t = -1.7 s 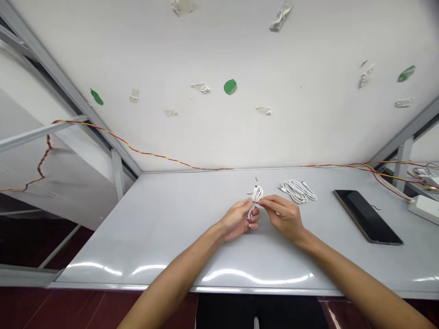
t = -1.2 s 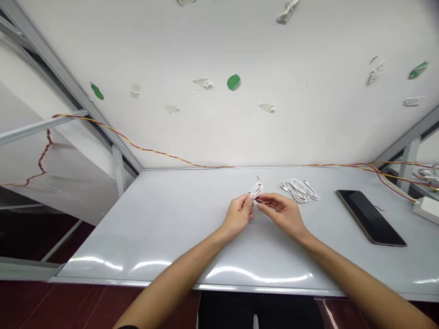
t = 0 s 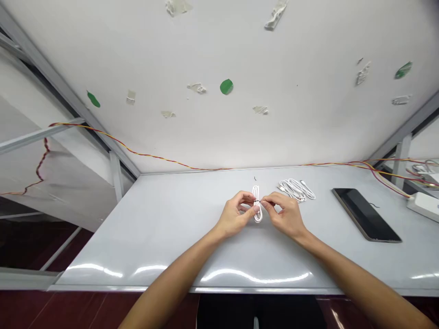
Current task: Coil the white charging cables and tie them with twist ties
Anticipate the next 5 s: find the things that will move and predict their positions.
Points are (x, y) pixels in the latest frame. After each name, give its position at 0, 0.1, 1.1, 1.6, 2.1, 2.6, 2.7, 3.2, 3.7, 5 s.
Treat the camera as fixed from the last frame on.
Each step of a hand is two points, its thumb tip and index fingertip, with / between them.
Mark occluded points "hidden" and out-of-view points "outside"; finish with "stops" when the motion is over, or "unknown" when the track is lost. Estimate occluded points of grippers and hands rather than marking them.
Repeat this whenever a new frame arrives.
white charging cable: (257, 204) (256, 202) (252, 197) (217, 184) (214, 187) stops
white charging cable: (293, 190) (293, 190) (293, 190) (289, 186) (272, 188) (278, 189) (278, 191) (282, 201) (258, 215) (258, 216)
left hand: (258, 206)/(258, 198) (259, 209)/(254, 190) (257, 217)/(261, 203) (221, 197)/(227, 193) (256, 207)/(255, 194) (245, 213)/(263, 207) (248, 216)/(266, 213) (256, 212)/(260, 215) (254, 197)/(253, 196) (253, 204)/(258, 202)
right hand: (264, 201)/(261, 206) (262, 203)/(260, 208) (263, 197)/(262, 201) (288, 192)/(286, 192) (278, 186)/(275, 187) (283, 184)/(283, 186) (281, 186)/(282, 187) (292, 173)/(286, 181) (265, 204)/(256, 210) (264, 207)/(255, 205)

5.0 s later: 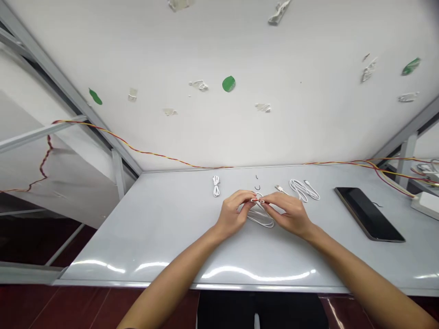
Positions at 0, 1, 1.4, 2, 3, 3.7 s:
white charging cable: (260, 215) (250, 201) (258, 205) (261, 228) (264, 213) (249, 205)
left hand: (255, 202)/(260, 200) (132, 201)/(126, 201) (148, 202)/(145, 203) (237, 192)/(236, 197) (245, 200)/(244, 211) (245, 200)/(244, 208)
right hand: (265, 206)/(257, 203) (399, 181)/(397, 193) (385, 181)/(370, 191) (254, 202)/(262, 208) (277, 178)/(281, 184) (274, 182)/(272, 180)

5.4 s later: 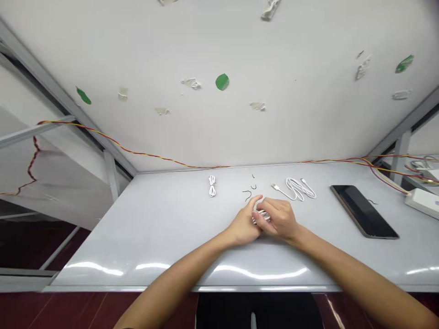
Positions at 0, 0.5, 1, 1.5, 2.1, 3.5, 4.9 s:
white charging cable: (260, 213) (266, 204) (259, 209) (236, 187) (239, 189) (240, 190) (251, 196)
right hand: (255, 211)/(258, 216) (260, 197)/(263, 207) (261, 197)/(256, 202) (260, 195)/(256, 196) (258, 199)/(256, 203) (253, 200)/(253, 199) (260, 203)/(251, 205)

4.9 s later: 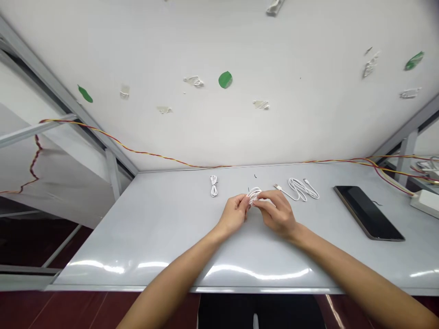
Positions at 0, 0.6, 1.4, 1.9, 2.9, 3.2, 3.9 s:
white charging cable: (253, 196) (250, 200) (253, 207) (254, 203) (255, 199) (252, 196) (258, 197)
black twist tie: (250, 196) hidden hidden hidden (255, 199) (255, 199) (259, 196)
left hand: (251, 196)/(249, 209) (248, 204)/(253, 210) (261, 205)/(262, 210) (260, 203)/(259, 214) (262, 206)/(261, 201) (261, 205)/(255, 201) (260, 213)/(266, 211)
right hand: (262, 203)/(253, 205) (257, 202)/(251, 205) (263, 199)/(252, 202) (264, 200)/(252, 202) (259, 198)/(259, 201) (257, 198)/(259, 202) (260, 195)/(262, 199)

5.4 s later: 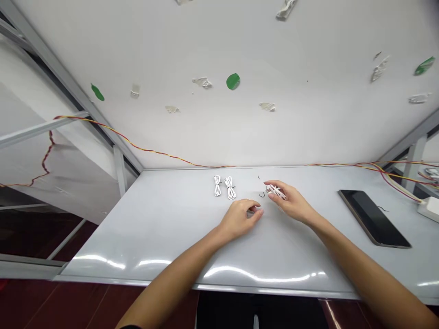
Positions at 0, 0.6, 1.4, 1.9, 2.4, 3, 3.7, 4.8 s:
white charging cable: (276, 191) (258, 204) (253, 202) (253, 200) (252, 199) (257, 190) (253, 199) (255, 194)
left hand: (262, 211)/(262, 208) (255, 200)/(252, 194) (243, 196)/(243, 184) (250, 196)/(251, 194) (255, 204)/(260, 202) (179, 170)/(177, 169) (133, 193)/(128, 196) (200, 193)/(204, 194)
right hand: (270, 194)/(264, 185) (267, 195)/(260, 188) (271, 190)/(271, 190) (268, 193)/(264, 185) (265, 202)/(257, 205) (338, 174)/(336, 169) (394, 189)/(399, 188) (344, 166)/(352, 164)

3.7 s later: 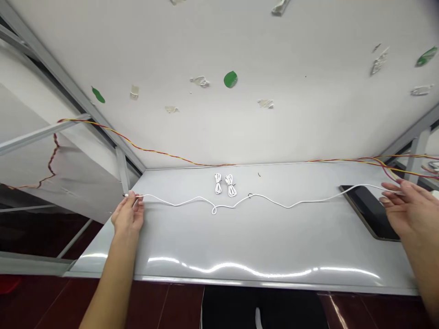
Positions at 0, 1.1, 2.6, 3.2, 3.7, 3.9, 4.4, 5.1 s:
white charging cable: (252, 196) (256, 192) (266, 193) (265, 195) (265, 191) (262, 192) (255, 191) (260, 206)
left hand: (136, 192)/(132, 195) (201, 191)/(205, 192) (227, 225)/(221, 212) (227, 213)/(218, 223) (223, 201)/(219, 210) (219, 192)/(218, 205) (206, 181)/(206, 190) (247, 190)/(253, 199)
right hand: (396, 184)/(401, 182) (345, 162)/(353, 160) (360, 164)/(365, 159) (357, 165)/(365, 160) (356, 165)/(363, 160) (356, 165)/(363, 160) (356, 163)/(361, 159) (321, 154)/(323, 153)

